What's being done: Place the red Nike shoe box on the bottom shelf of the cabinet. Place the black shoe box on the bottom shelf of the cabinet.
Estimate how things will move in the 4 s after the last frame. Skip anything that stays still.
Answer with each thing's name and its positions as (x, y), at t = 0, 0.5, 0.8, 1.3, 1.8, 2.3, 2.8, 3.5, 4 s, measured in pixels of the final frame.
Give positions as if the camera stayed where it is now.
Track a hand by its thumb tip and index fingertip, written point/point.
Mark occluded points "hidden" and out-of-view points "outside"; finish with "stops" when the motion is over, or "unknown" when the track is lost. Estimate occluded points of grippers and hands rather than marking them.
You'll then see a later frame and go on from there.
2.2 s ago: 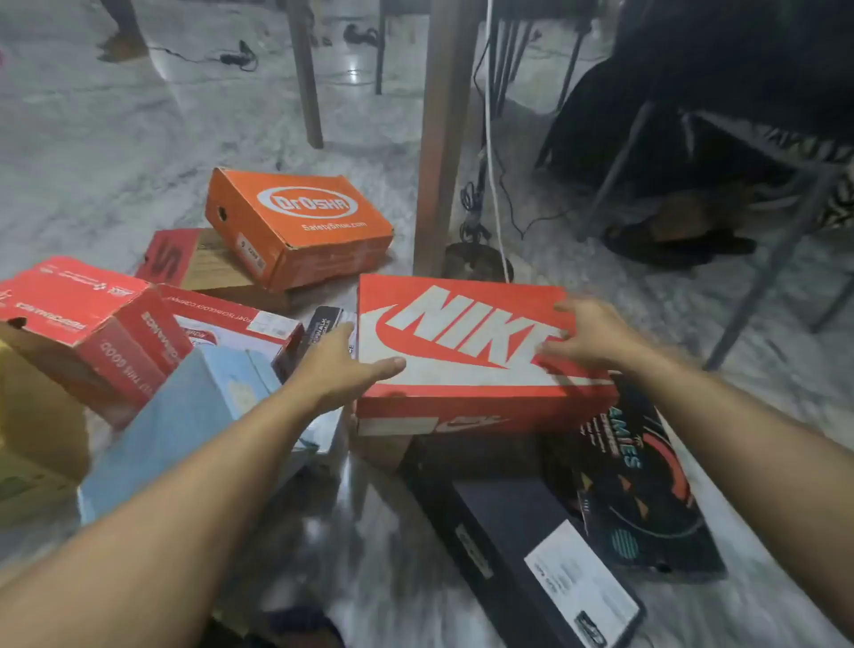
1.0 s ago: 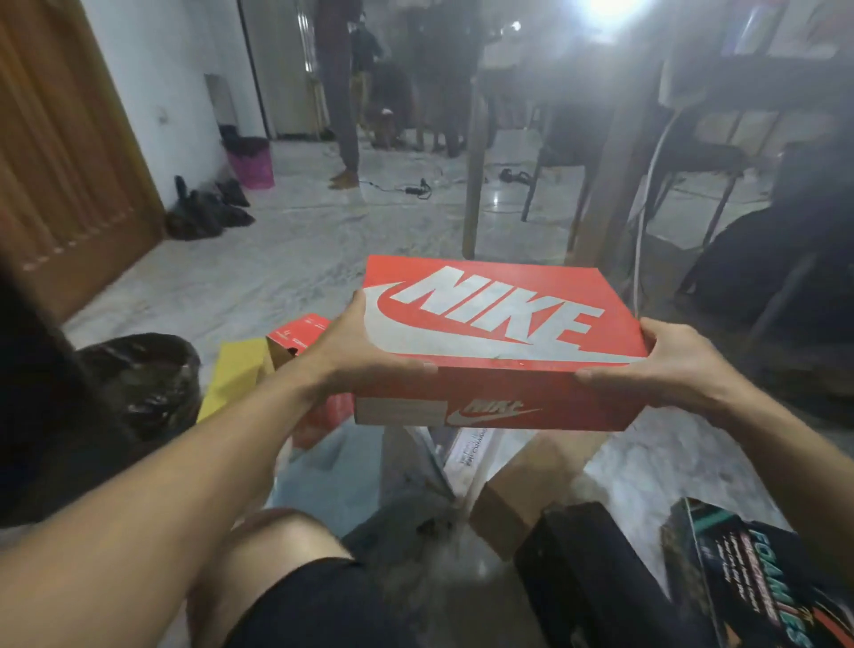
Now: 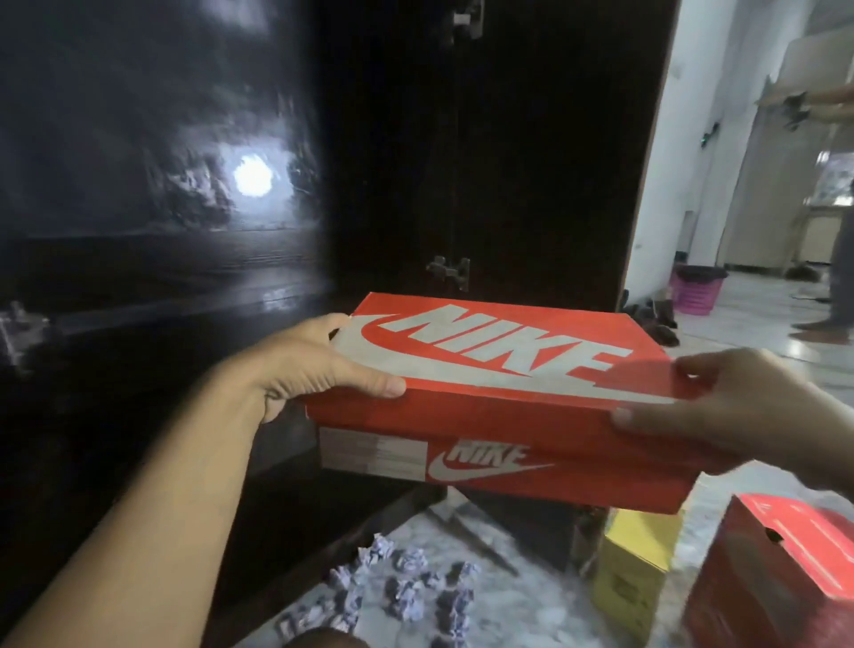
red Nike shoe box: (500, 398) (398, 413) (411, 447) (374, 473) (348, 465) (340, 444) (342, 438) (403, 453) (403, 453)
left hand: (409, 405)/(394, 342) (320, 441)/(305, 395) (350, 485)/(322, 430) (332, 506)/(306, 463) (332, 495)/(306, 473) (318, 479)/(299, 455) (368, 474)/(352, 455) (717, 573)/(669, 508) outside
right hand: (617, 434)/(649, 412) (473, 427)/(487, 402) (484, 458)/(486, 427) (425, 477)/(430, 454) (400, 455)/(401, 449) (391, 462)/(385, 425) (415, 457)/(410, 435) (767, 596)/(759, 569) unknown

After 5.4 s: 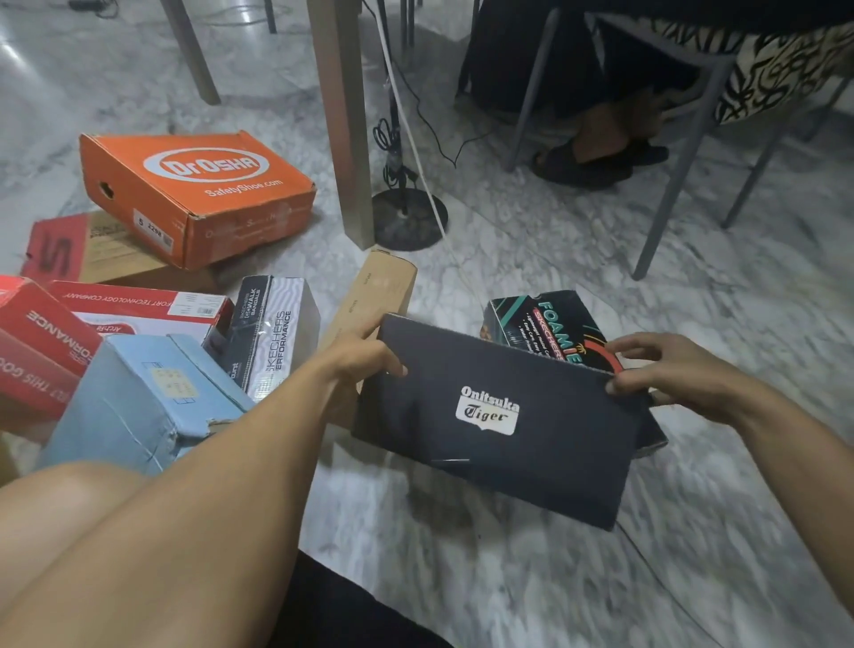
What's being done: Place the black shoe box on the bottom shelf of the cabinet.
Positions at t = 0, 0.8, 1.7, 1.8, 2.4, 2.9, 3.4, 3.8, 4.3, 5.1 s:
black Onitsuka Tiger shoe box: (496, 417) (484, 337) hidden hidden hidden hidden hidden hidden hidden hidden
left hand: (401, 372)/(414, 329) (400, 351)/(388, 300) outside unknown
right hand: (605, 395)/(597, 356) (575, 387)/(584, 318) (55, 244)/(74, 80) outside unknown

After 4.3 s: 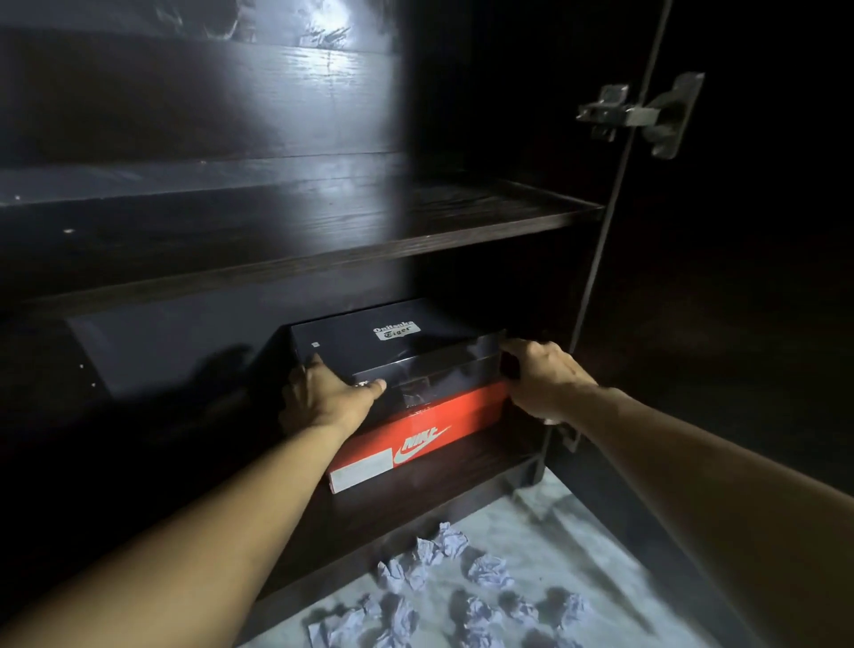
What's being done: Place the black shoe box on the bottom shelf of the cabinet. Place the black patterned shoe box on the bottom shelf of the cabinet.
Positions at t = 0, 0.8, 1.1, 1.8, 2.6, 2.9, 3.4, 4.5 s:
black Onitsuka Tiger shoe box: (400, 361) hidden hidden hidden hidden hidden hidden (396, 411)

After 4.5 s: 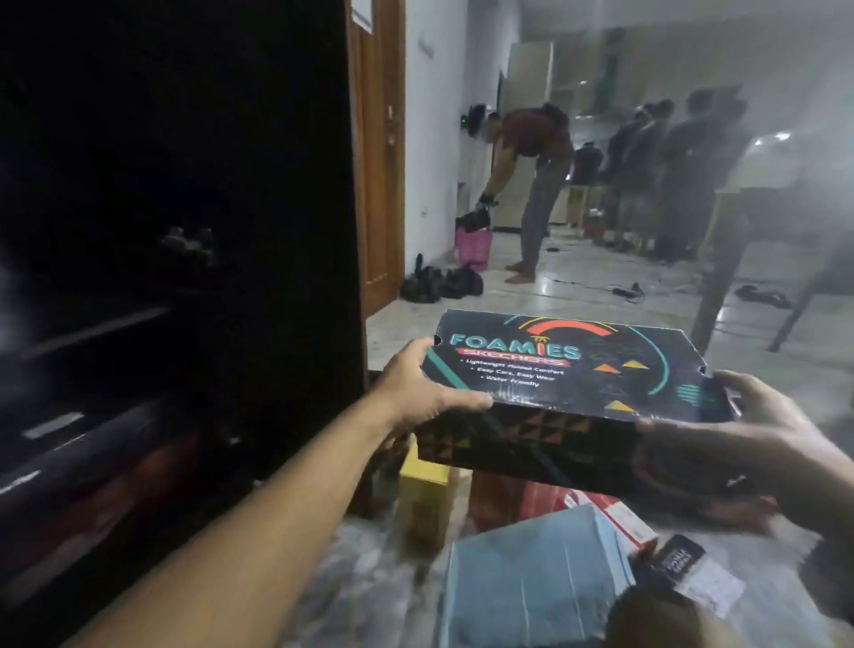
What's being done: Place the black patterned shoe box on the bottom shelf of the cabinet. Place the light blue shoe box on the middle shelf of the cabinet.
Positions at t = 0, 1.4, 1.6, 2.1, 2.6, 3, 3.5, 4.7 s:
black patterned Foamies shoe box: (567, 394) (60, 414) (57, 416) (49, 412) (55, 408) stops
light blue shoe box: (534, 585) (534, 585) (534, 585) (534, 585) (534, 585) (534, 585) (534, 585) (532, 603)
left hand: (491, 399)/(454, 345) outside outside outside outside (214, 443)/(196, 441) (465, 477)/(448, 454) (473, 556)/(455, 577)
right hand: (645, 434)/(677, 385) (125, 388)/(145, 369) (143, 369)/(147, 348) (136, 359)/(140, 343) (141, 378)/(147, 365) (257, 408)/(261, 396) (525, 476)/(526, 469) (593, 574)/(605, 576)

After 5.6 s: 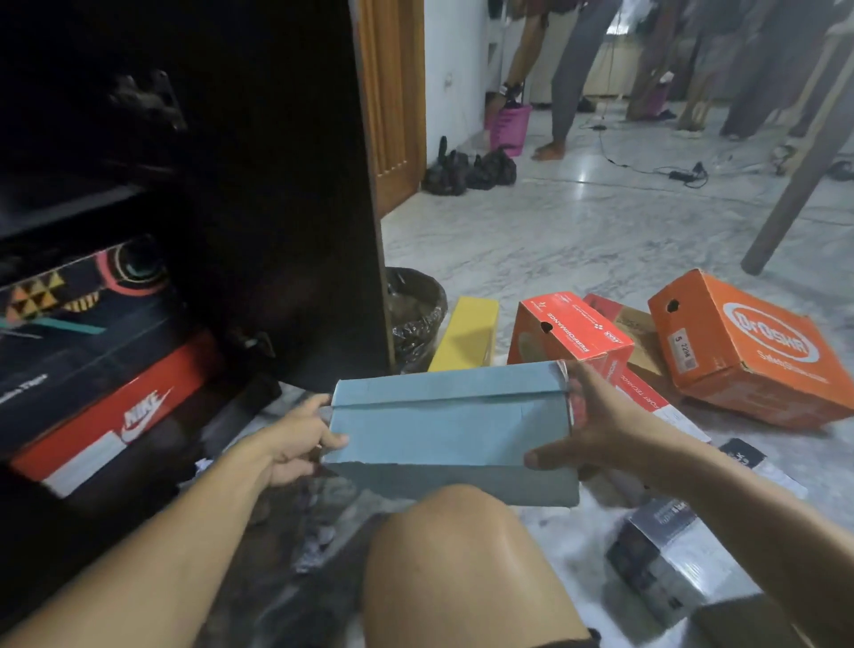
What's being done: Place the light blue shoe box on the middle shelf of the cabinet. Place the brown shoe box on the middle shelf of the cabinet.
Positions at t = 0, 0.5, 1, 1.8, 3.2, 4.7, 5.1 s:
light blue shoe box: (454, 430) (254, 322) outside outside outside hidden hidden
plain brown shoe box: (747, 625) hidden hidden hidden hidden (853, 627) outside
left hand: (339, 449)/(351, 411) (126, 281)/(135, 277) outside outside (8, 156)/outside (726, 569)/(695, 539) outside/(733, 616)
right hand: (527, 468)/(540, 379) (378, 384)/(384, 223) (163, 142)/(128, 124) outside/(7, 137) (109, 199)/(86, 135) (835, 586)/outside (845, 643)/outside

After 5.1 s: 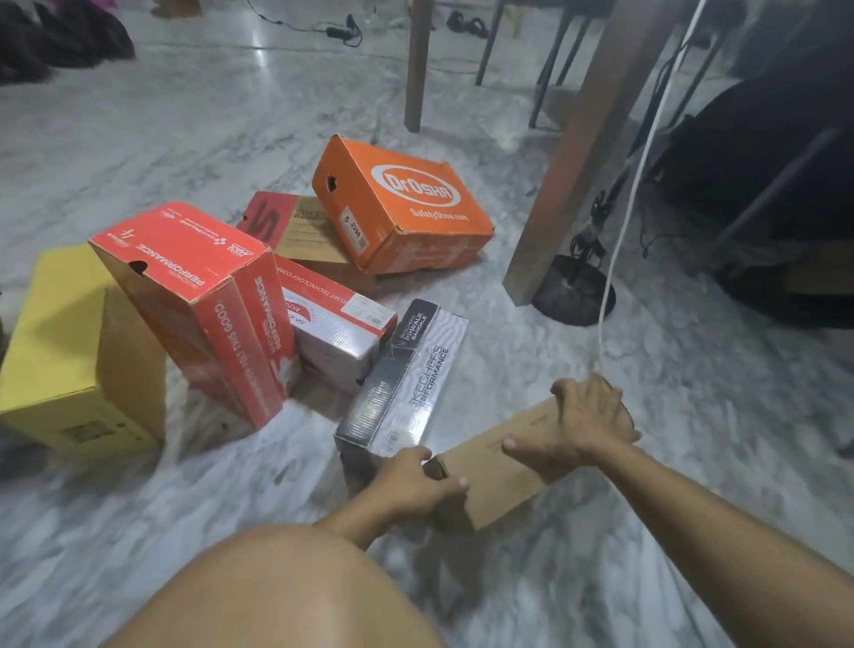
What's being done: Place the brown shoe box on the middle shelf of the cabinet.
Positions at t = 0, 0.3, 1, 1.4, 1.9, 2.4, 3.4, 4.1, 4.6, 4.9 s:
plain brown shoe box: (520, 461) (523, 464) (530, 343) (374, 261) hidden hidden hidden hidden hidden hidden
left hand: (477, 482)/(440, 467) (461, 488)/(452, 488) (437, 344)/(420, 322) (201, 242)/(195, 208) unknown
right hand: (500, 444)/(548, 396) (533, 435)/(594, 376) (617, 292)/(664, 284) (497, 215)/(537, 200) outside unknown

